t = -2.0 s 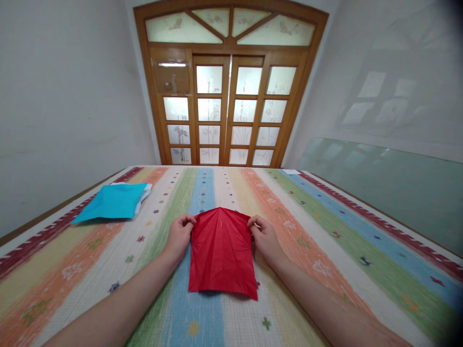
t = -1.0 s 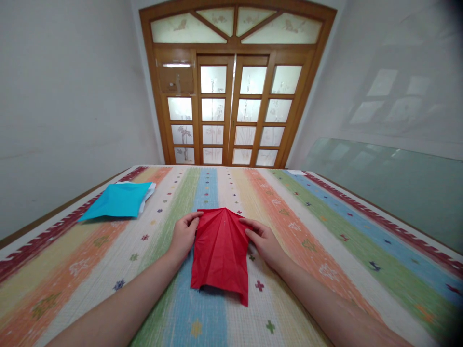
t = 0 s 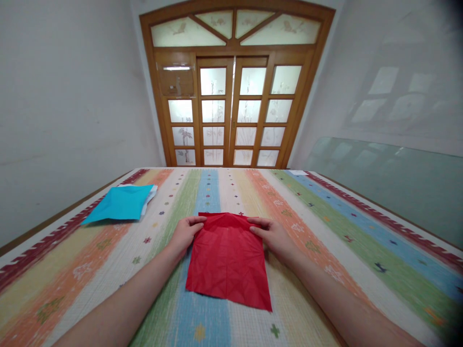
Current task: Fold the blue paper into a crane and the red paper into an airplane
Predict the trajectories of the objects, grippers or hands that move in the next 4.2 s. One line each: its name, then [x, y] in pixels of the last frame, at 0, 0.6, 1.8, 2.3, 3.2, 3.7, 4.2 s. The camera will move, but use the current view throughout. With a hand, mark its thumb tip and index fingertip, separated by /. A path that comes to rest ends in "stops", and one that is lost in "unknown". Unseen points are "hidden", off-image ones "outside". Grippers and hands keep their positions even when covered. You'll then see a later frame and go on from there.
left hand: [206, 224]/[207, 219] [205, 223]/[205, 218] [202, 224]/[203, 221] [205, 231]/[208, 221] [202, 230]/[205, 225] [200, 231]/[203, 225] [198, 228]/[200, 226]
right hand: [250, 227]/[246, 221] [249, 230]/[244, 218] [248, 231]/[242, 222] [249, 227]/[244, 221] [252, 229]/[245, 226] [249, 239]/[243, 229] [250, 235]/[245, 234]

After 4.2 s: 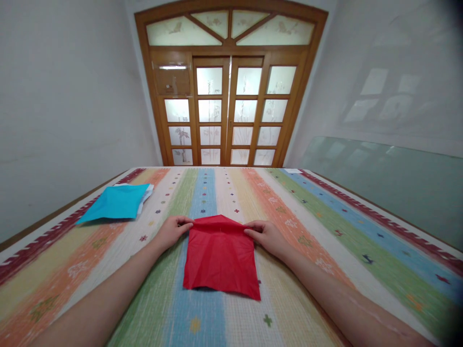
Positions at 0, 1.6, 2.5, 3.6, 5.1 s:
red paper sheet: [221, 254] [115, 200] stops
left hand: [194, 225]/[196, 224] [146, 205]/[146, 203] [180, 211]/[176, 207] [177, 206]/[177, 203] [164, 199]/[159, 194]
right hand: [245, 231]/[240, 230] [252, 220]/[246, 223] [245, 228]/[242, 218] [249, 210]/[249, 205] [249, 210]/[249, 205]

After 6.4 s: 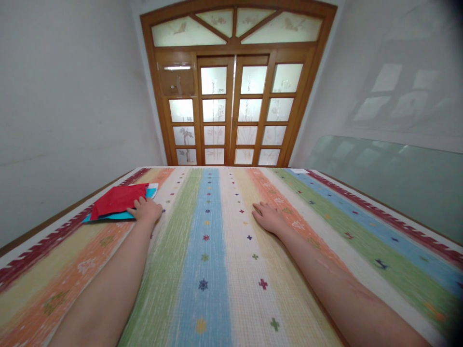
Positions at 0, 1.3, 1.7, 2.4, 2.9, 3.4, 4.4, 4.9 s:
red paper sheet: [119, 200] [163, 193] [164, 193] [234, 228] [231, 235] [230, 234] [229, 247] [229, 248]
left hand: [158, 204]/[150, 200] [178, 197]/[170, 191] [174, 205]/[173, 200] [215, 242]/[224, 238] [236, 231]/[238, 224] [236, 244]/[239, 227] [234, 238]/[234, 220] [234, 240]/[235, 225]
right hand: [254, 211]/[254, 206] [254, 212]/[254, 206] [254, 211]/[254, 206] [257, 207]/[254, 205] [250, 208]/[247, 210] [244, 216]/[239, 218] [241, 219]/[245, 219] [246, 216]/[247, 219]

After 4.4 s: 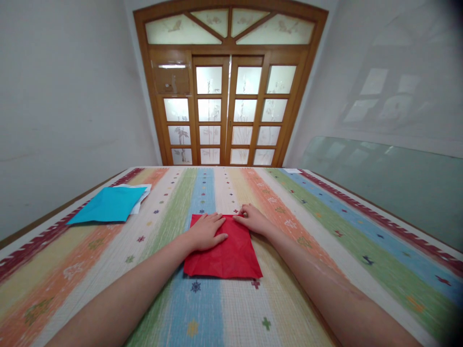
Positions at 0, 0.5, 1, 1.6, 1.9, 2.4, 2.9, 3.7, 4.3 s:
left hand: [228, 237]/[228, 219] [228, 239]/[229, 224] [229, 240]/[230, 227] [228, 241]/[230, 223] [228, 241]/[230, 222] [229, 241]/[231, 224] [217, 222]/[221, 220] stops
right hand: [235, 217]/[239, 218] [240, 215]/[241, 218] [236, 220]/[234, 214] [235, 219]/[236, 217] [234, 220]/[236, 217] [238, 221]/[236, 220] [232, 228]/[225, 222] [224, 237]/[219, 234] [237, 234]/[233, 230]

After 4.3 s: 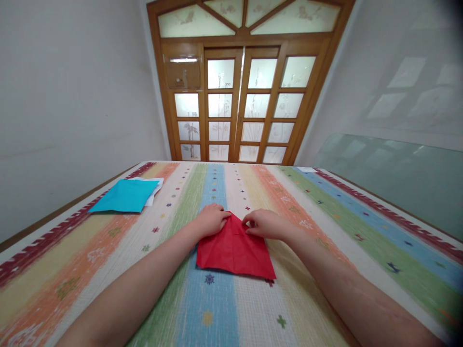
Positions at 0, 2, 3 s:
red paper sheet: [234, 248] [245, 223] [237, 220]
left hand: [228, 220]/[232, 217] [224, 223]/[226, 221] [231, 229]/[234, 229]
right hand: [250, 231]/[245, 228] [233, 249]/[227, 256] [245, 224]/[254, 230]

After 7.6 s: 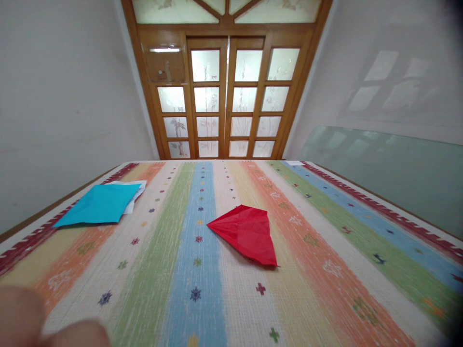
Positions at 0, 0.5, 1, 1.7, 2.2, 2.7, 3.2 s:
red paper sheet: [247, 231] [247, 231] [247, 231] [249, 236] [251, 262] [254, 263] [248, 248]

